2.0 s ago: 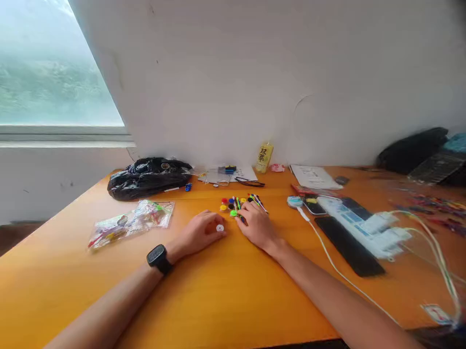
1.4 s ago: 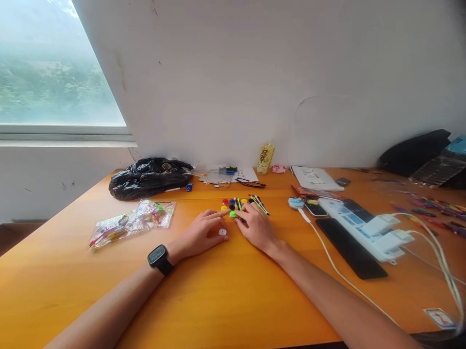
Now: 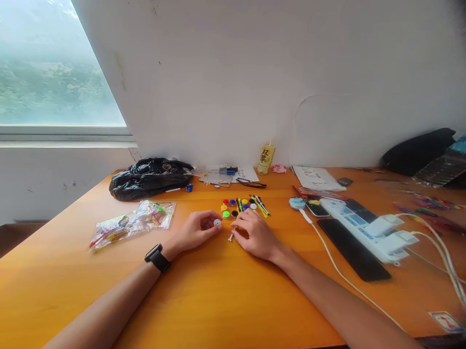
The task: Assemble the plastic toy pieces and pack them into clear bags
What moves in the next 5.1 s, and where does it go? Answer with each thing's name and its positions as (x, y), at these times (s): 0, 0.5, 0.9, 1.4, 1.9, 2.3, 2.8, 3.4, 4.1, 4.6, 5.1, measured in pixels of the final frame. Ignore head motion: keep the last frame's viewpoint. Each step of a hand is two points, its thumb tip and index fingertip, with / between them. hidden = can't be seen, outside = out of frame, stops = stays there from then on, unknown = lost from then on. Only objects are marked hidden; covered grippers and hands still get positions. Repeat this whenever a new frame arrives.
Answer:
white plastic disc: (217, 223) (218, 223) (222, 229) (223, 230) (219, 228) hidden hidden hidden hidden hidden hidden
white plastic stick: (232, 234) (222, 231) (223, 230) (225, 230) (225, 227) (210, 220) hidden hidden (186, 218) stops
green plastic disc: (226, 214) (226, 214) (226, 214) (226, 214) (226, 214) (226, 214) (226, 214) (226, 214) (226, 214) (225, 227) (222, 226)
green plastic stick: (240, 205) (240, 205) (240, 205) (240, 205) (240, 205) (239, 214) (240, 222) (238, 217) (230, 213) (230, 213) (216, 230)
black plastic stick: (237, 206) (237, 206) (237, 206) (237, 206) (237, 206) (237, 215) (238, 225) stops
left hand: (225, 227)/(223, 224) (220, 216)/(224, 225) (228, 225)/(232, 232) (231, 232)/(230, 233) (224, 228)/(224, 228) (207, 215)/(208, 217) (206, 212)/(209, 212) (205, 213)/(211, 212) (223, 232)/(231, 219) (226, 233)/(230, 230) (231, 233)/(232, 226)
right hand: (234, 230)/(232, 231) (232, 231)/(228, 234) (230, 228)/(223, 225) (229, 230)/(232, 234) (245, 211)/(240, 206) (245, 213)/(238, 209) (244, 216)/(241, 218) (241, 215)/(238, 217) (240, 216)/(240, 218) (242, 211)/(237, 212) (229, 230)/(228, 228)

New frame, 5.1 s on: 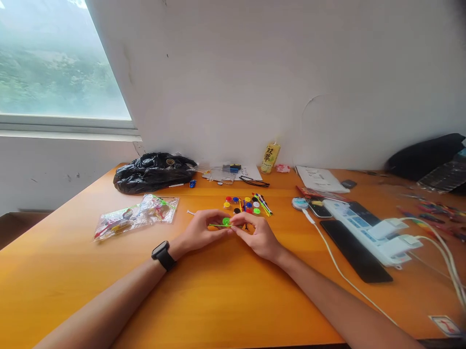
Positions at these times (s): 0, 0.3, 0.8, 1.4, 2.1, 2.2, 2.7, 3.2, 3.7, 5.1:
green plastic disc: (226, 222) (226, 223) (223, 226) (216, 218) (205, 211) (205, 212) (205, 211) (201, 209) (197, 207) (197, 207)
green plastic stick: (221, 226) (226, 224) (229, 224) (222, 216) (209, 208) (208, 208) (209, 208) (203, 207) (195, 207) (195, 207)
black plastic disc: (237, 210) (237, 210) (237, 210) (237, 210) (237, 210) (237, 210) (237, 210) (237, 210) (237, 210) (229, 231)
black plastic stick: (246, 224) (246, 224) (246, 224) (246, 224) (246, 224) (246, 224) (246, 224) (246, 221) (246, 218) (231, 231)
left hand: (235, 230)/(235, 223) (230, 228)/(234, 224) (225, 228)/(225, 229) (220, 219)/(224, 217) (209, 210)/(212, 208) (210, 210)/(211, 206) (209, 209)/(212, 203) (211, 212)/(211, 212) (224, 225)/(232, 211) (229, 229)/(231, 232)
right hand: (232, 227)/(231, 224) (235, 226)/(232, 220) (245, 212)/(245, 215) (248, 218)/(246, 219) (249, 218)/(247, 222) (248, 218)/(247, 221) (247, 212)/(244, 215) (245, 215)/(242, 213) (244, 219)/(241, 218) (237, 231)/(231, 236)

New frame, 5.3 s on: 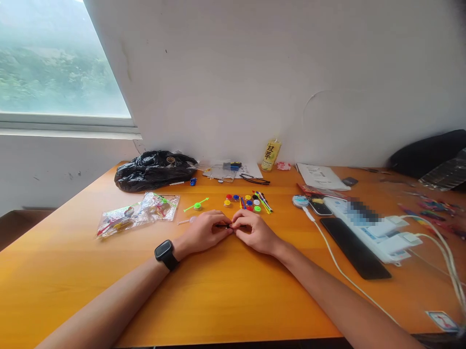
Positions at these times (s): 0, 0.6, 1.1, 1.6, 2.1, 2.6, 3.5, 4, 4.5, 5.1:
black plastic disc: (228, 226) (230, 227) (223, 223) (207, 205) stops
black plastic stick: (226, 226) (233, 225) (223, 223) (214, 214) (205, 205) stops
yellow plastic disc: (227, 203) (227, 203) (227, 203) (227, 203) (227, 203) (227, 203) (227, 203) (227, 217) (224, 215) (230, 222)
yellow plastic stick: (241, 204) (241, 209) (239, 219) (235, 204) (233, 202) (233, 206) (234, 204) (233, 216) (229, 215) (229, 221)
left hand: (231, 229)/(233, 229) (229, 230)/(224, 232) (224, 224)/(230, 222) (211, 208)/(216, 198) (230, 229)/(232, 214) (227, 227)/(227, 202) (227, 227)/(230, 204) (228, 226)/(231, 205) (230, 223)/(231, 214) (227, 221)/(228, 221)
right hand: (236, 229)/(233, 233) (245, 210)/(241, 205) (242, 214)/(238, 217) (246, 209)/(241, 211) (245, 212)/(236, 210) (240, 216)/(235, 215) (241, 214)/(238, 211) (240, 214)/(245, 222) (236, 219)/(240, 223) (238, 220)/(237, 225)

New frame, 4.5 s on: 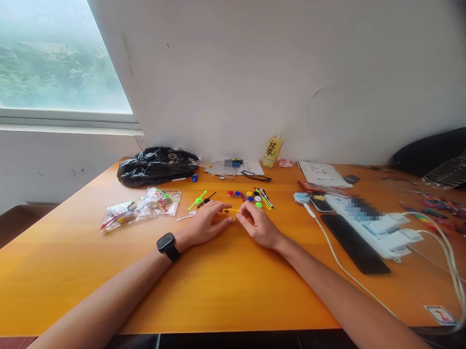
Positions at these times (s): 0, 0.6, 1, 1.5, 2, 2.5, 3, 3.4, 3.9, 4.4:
yellow plastic disc: (226, 210) (232, 217) (232, 217) (231, 219) (231, 220) (223, 211) (211, 205) stops
yellow plastic stick: (232, 210) (232, 216) (232, 218) (233, 222) (237, 221) (229, 211) (213, 204) stops
blue plastic stick: (243, 198) (243, 198) (243, 198) (243, 198) (243, 198) (243, 198) (243, 198) (238, 206) hidden hidden
red plastic stick: hidden (245, 198) (245, 198) (245, 198) (245, 198) (239, 200) (237, 202) (237, 202) (230, 209) (228, 213)
left hand: (232, 218)/(233, 209) (229, 216)/(230, 217) (231, 220)/(234, 216) (233, 222)/(236, 224) (234, 222)/(232, 220) (226, 214)/(225, 213) (236, 231)/(243, 215) (235, 228)/(238, 210) (223, 212)/(227, 214) (225, 215)/(226, 218)
right hand: (238, 215)/(242, 218) (240, 216)/(239, 220) (241, 218)/(238, 222) (241, 221)/(238, 226) (247, 211)/(247, 214) (247, 212)/(246, 214) (250, 212)/(246, 214) (249, 213)/(244, 213) (250, 207)/(246, 207) (253, 204)/(246, 204)

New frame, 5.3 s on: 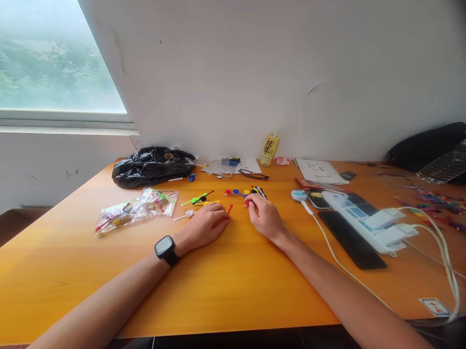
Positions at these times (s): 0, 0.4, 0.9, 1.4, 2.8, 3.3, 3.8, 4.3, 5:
blue plastic disc: (236, 192) (236, 192) (235, 194) (235, 211) (237, 215) (237, 216) (236, 214) (241, 208) hidden
blue plastic stick: hidden (242, 195) (241, 197) (236, 205) (239, 214) (238, 215) (234, 211) (239, 202) (245, 200)
red plastic stick: (229, 209) (230, 209) (227, 205) (224, 205) (225, 202) (225, 202) (216, 193) (215, 194) (224, 207)
left hand: (227, 220)/(230, 223) (228, 220)/(231, 223) (227, 220)/(230, 218) (227, 219)/(230, 209) (232, 227)/(243, 213) (231, 228)/(245, 217) (224, 213)/(229, 203) (216, 210)/(215, 213) (220, 211)/(221, 215)
right hand: (251, 203)/(245, 204) (249, 202)/(242, 202) (249, 203)/(243, 205) (251, 205)/(249, 204) (239, 213)/(242, 217) (239, 214)/(243, 219) (241, 214)/(246, 220) (242, 208)/(247, 212) (240, 215)/(238, 213)

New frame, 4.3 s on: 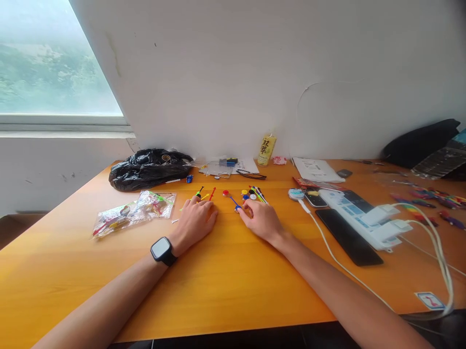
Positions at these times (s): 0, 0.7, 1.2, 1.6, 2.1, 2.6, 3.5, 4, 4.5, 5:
red plastic disc: (226, 193) (226, 193) (226, 193) (226, 193) (226, 193) (226, 193) (224, 221) stops
red plastic stick: (212, 195) (221, 208) (228, 211) (230, 200) (235, 194) (234, 195) (234, 216) (231, 217) (230, 220) (225, 222)
left hand: (214, 211)/(213, 214) (218, 212)/(219, 216) (224, 213)/(225, 215) (221, 209)/(224, 206) (222, 213)/(224, 214) (222, 214)/(225, 216) (229, 224)/(228, 210) (229, 223)/(230, 221) stops
right hand: (240, 208)/(245, 213) (237, 215)/(235, 214) (236, 212)/(229, 213) (246, 204)/(240, 206) (240, 207)/(236, 201) (240, 207)/(236, 202) (244, 202)/(257, 219) (238, 209)/(244, 224) (233, 218)/(238, 225) (235, 221)/(230, 227)

